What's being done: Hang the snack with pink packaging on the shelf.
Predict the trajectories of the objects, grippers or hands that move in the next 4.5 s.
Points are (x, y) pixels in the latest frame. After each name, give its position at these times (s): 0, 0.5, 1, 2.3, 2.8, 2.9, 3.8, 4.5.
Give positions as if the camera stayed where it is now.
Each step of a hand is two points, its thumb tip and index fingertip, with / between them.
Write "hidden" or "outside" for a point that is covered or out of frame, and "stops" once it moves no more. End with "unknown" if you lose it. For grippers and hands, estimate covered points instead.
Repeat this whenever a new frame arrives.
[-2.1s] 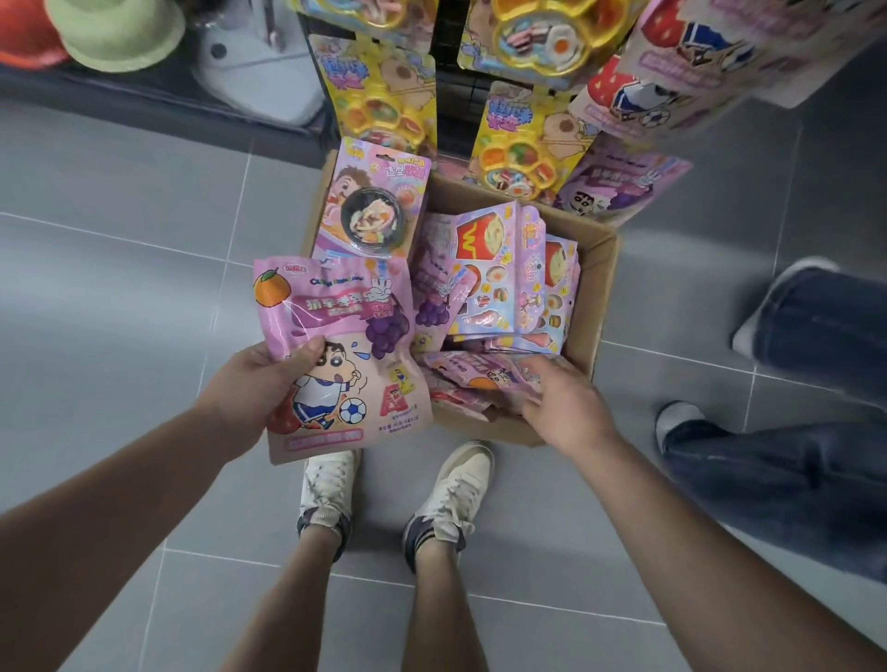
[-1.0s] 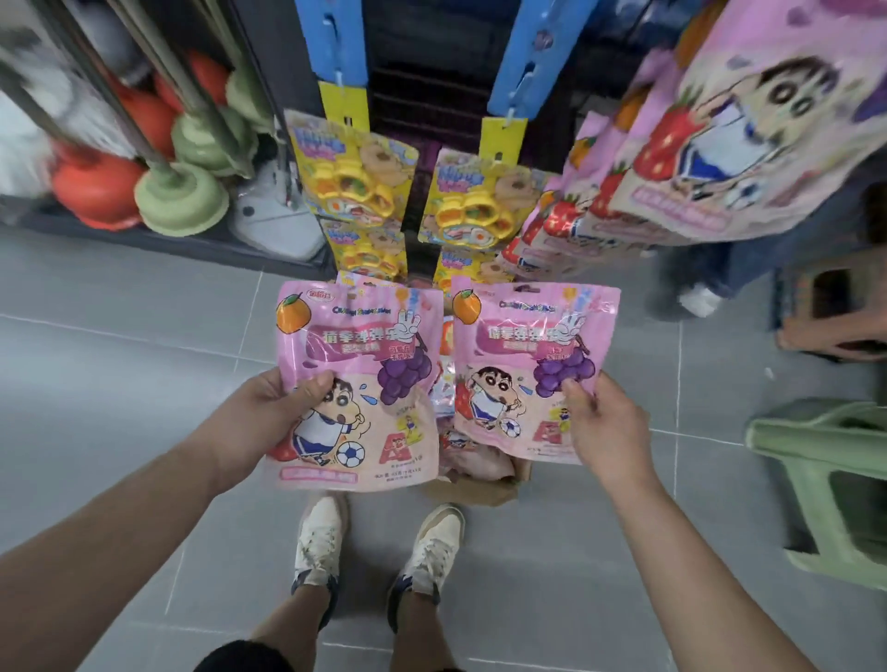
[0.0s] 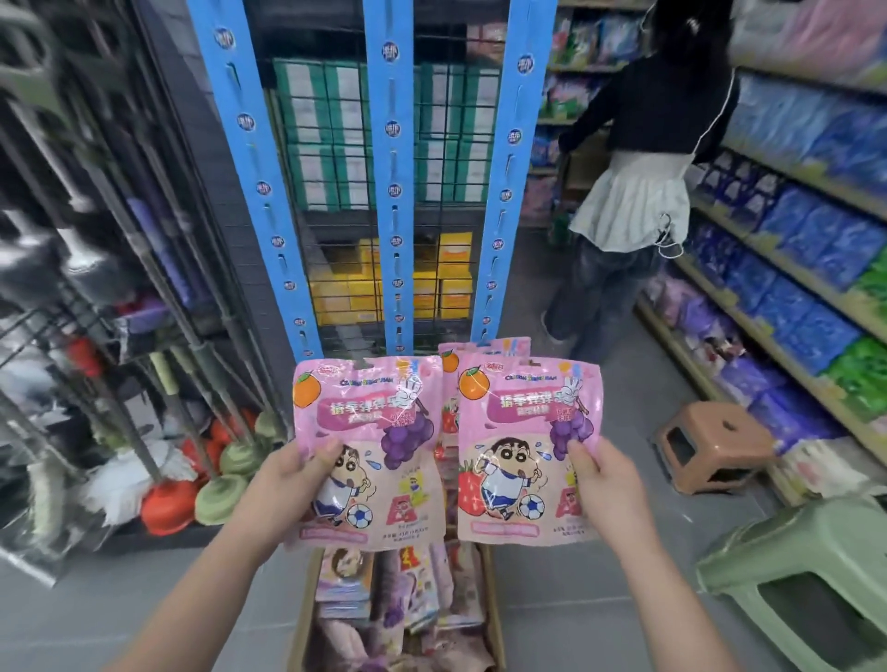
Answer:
pink cartoon snack pouch: (369, 452) (379, 409) (389, 378) (453, 376) (497, 336) (500, 322) (498, 342) (496, 332)
pink cartoon snack pouch: (528, 449) (520, 408) (504, 370) (486, 411) stops
left hand: (349, 432)/(358, 447) (353, 401)/(362, 409) (366, 366)/(372, 374) (437, 367)/(441, 374) (479, 318)/(477, 312) (479, 306)/(477, 298) (476, 345)/(472, 339) (440, 458)/(424, 423)
right hand: (575, 445)/(568, 465) (567, 402)/(562, 423) (540, 362)/(534, 377) (536, 360)/(544, 352) (521, 348)/(535, 336) (523, 334)/(539, 324) (522, 351)/(535, 345) (506, 458)/(502, 429)

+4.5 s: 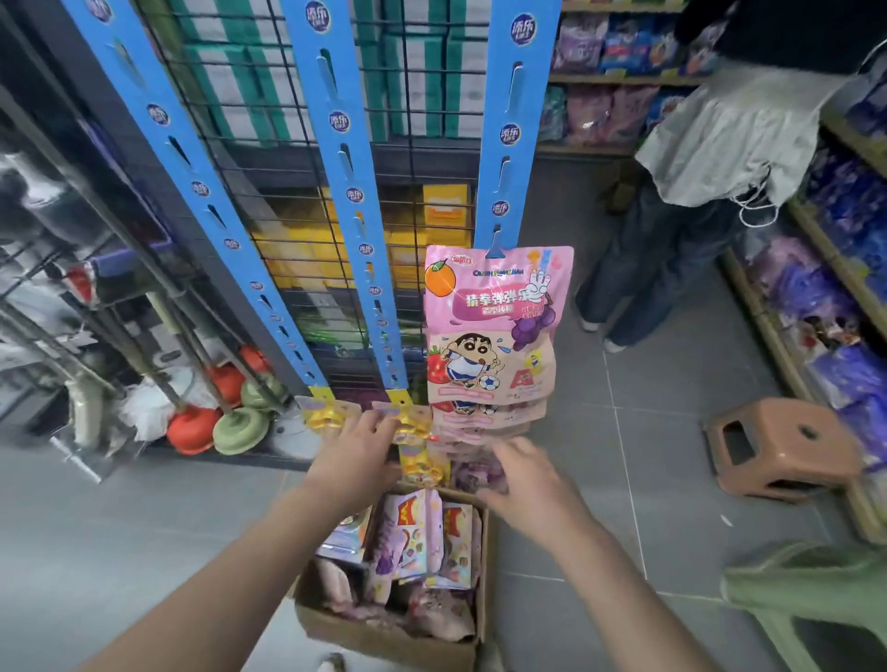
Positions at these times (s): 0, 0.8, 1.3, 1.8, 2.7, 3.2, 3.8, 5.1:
pink cartoon snack pouch: hidden (359, 615) (359, 615) (359, 615) (338, 564) (286, 569) (290, 569) (240, 461)
pink cartoon snack pouch: (384, 554) (384, 554) (384, 554) (384, 554) (384, 554) (384, 554) (376, 565) (421, 489)
left hand: (403, 467)/(394, 419) (239, 595)/(263, 545) (289, 619)/(299, 585) (312, 628)/(320, 595) (325, 576)/(330, 571) (277, 576)/(280, 573) (280, 576)/(281, 580) (199, 479)/(216, 468)
right hand: (478, 486)/(482, 444) (315, 613)/(335, 572) (360, 619)/(369, 593) (375, 623)/(379, 606) (363, 582)/(360, 577) (379, 586)/(392, 587) (377, 580)/(378, 593) (470, 538)/(462, 510)

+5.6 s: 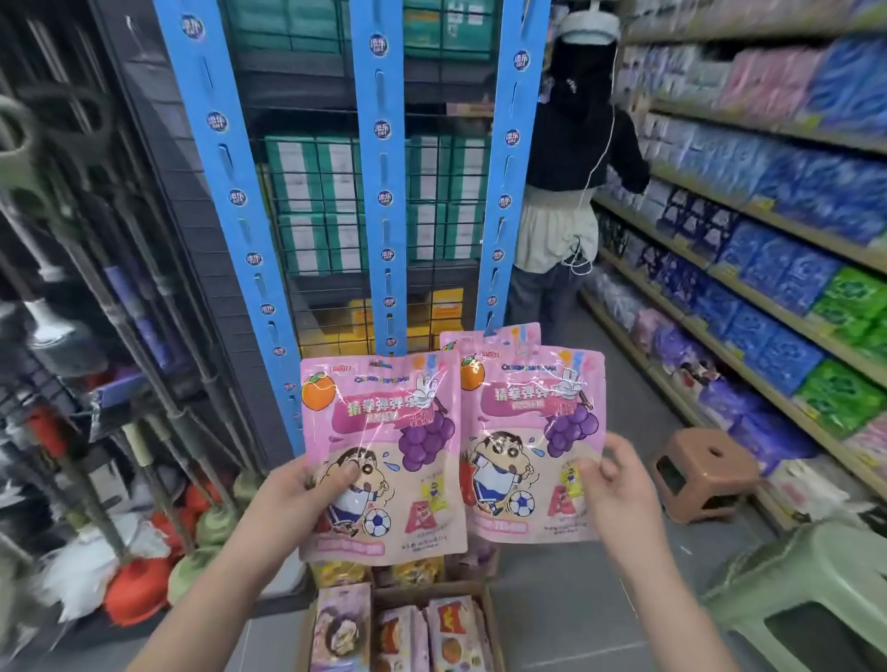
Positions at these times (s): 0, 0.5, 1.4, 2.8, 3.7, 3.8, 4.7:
pink cartoon snack pouch: (384, 454) (402, 371) (439, 370) (522, 342) (510, 311) (511, 304) (506, 323)
pink cartoon snack pouch: (532, 443) (526, 357) (519, 364) (500, 412) stops
left hand: (355, 466)/(363, 470) (379, 376)/(382, 380) (433, 376)/(416, 379) (500, 336)/(496, 340) (488, 305)/(485, 307) (487, 298)/(484, 301) (484, 333)/(472, 333)
right hand: (582, 464)/(577, 442) (578, 378)/(568, 351) (554, 370)/(547, 357) (555, 352)/(560, 337) (543, 312)/(552, 304) (544, 304)/(552, 297) (536, 333)/(544, 325)

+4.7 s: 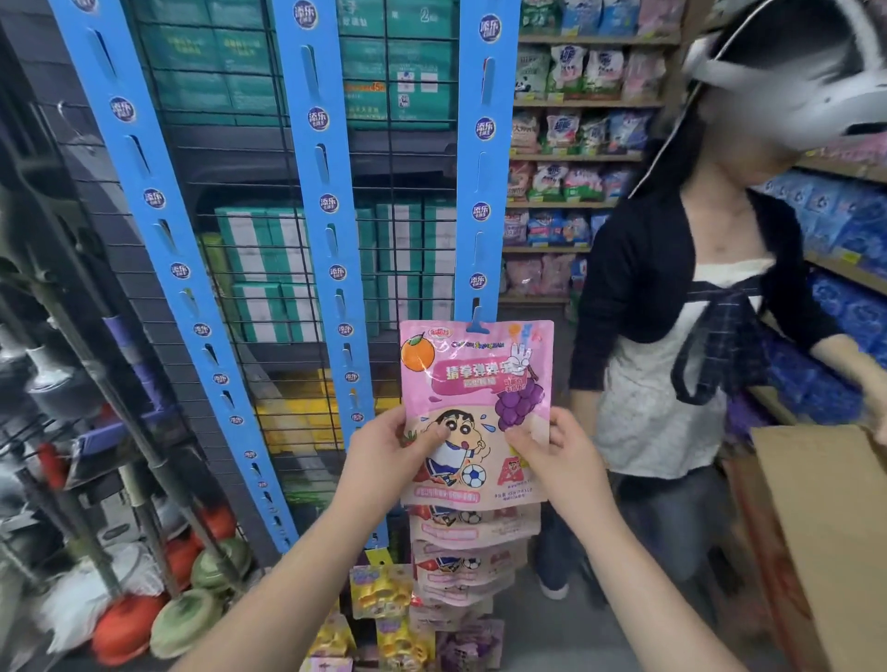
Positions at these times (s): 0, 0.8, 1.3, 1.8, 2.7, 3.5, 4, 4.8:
pink cartoon snack pouch: (475, 414) (442, 480) stops
left hand: (443, 426)/(433, 424) (382, 550)/(371, 496) outside outside outside outside outside outside
right hand: (506, 432)/(520, 420) (449, 563)/(452, 511) outside outside outside outside outside outside

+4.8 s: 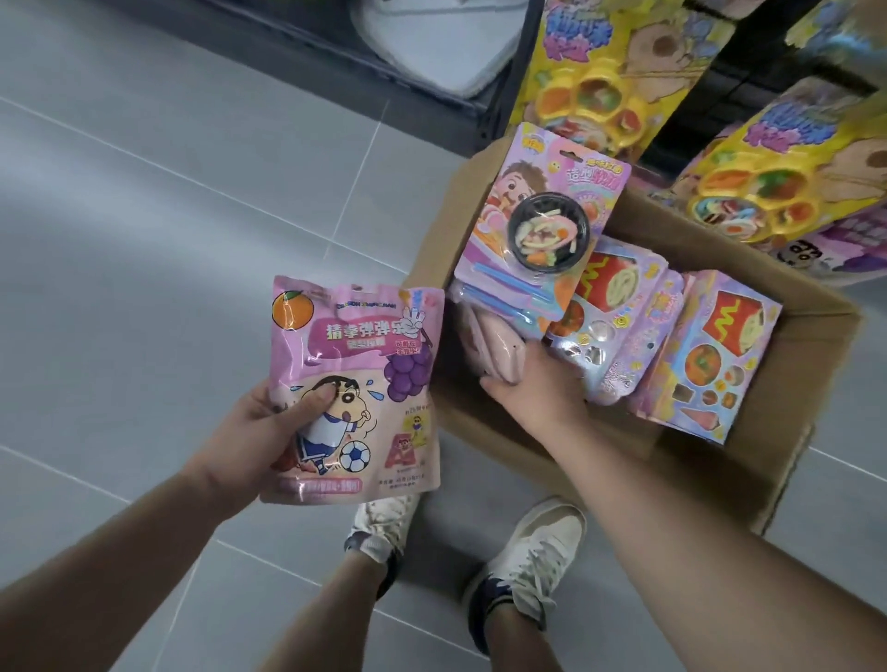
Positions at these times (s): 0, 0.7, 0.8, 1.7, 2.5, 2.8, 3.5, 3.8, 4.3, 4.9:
pink cartoon snack pouch: (492, 344) outside hidden hidden hidden hidden hidden hidden hidden hidden
right hand: (481, 379)/(515, 356) outside unknown

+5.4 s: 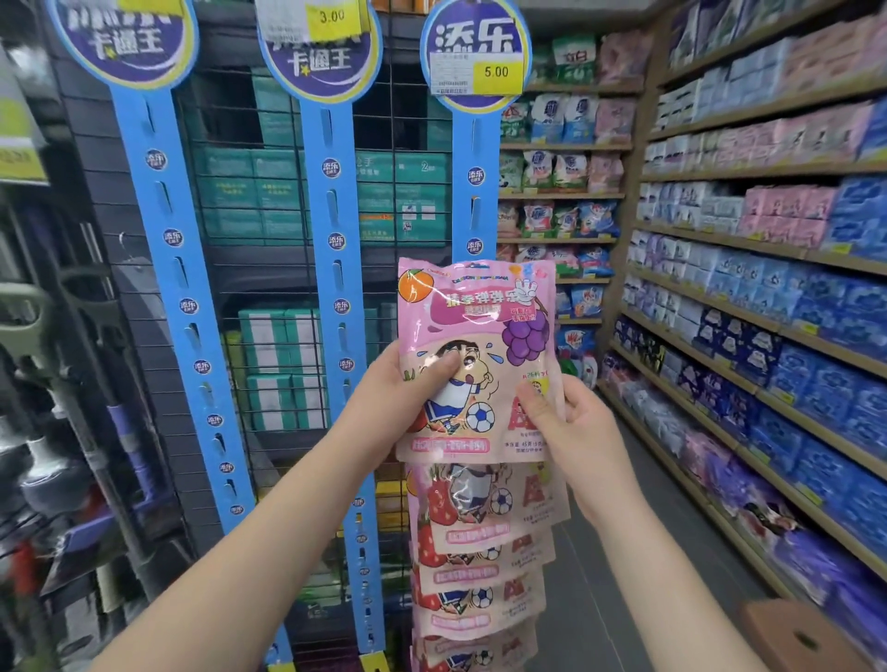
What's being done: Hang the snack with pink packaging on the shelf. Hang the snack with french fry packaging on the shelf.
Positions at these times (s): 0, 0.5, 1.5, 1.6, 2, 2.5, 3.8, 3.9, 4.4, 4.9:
pink cartoon snack pouch: (477, 360) (475, 366) (483, 385) (482, 384) (471, 408) (471, 408) hidden hidden hidden hidden
left hand: (459, 353)/(446, 350) (459, 361)/(442, 355) (465, 425)/(431, 396) (458, 443)/(423, 413) (371, 630)/(358, 559) outside outside outside outside outside
right hand: (522, 383)/(519, 375) (519, 391)/(518, 391) (540, 452)/(558, 423) (540, 468)/(553, 444) (449, 642)/(463, 599) outside outside outside outside outside

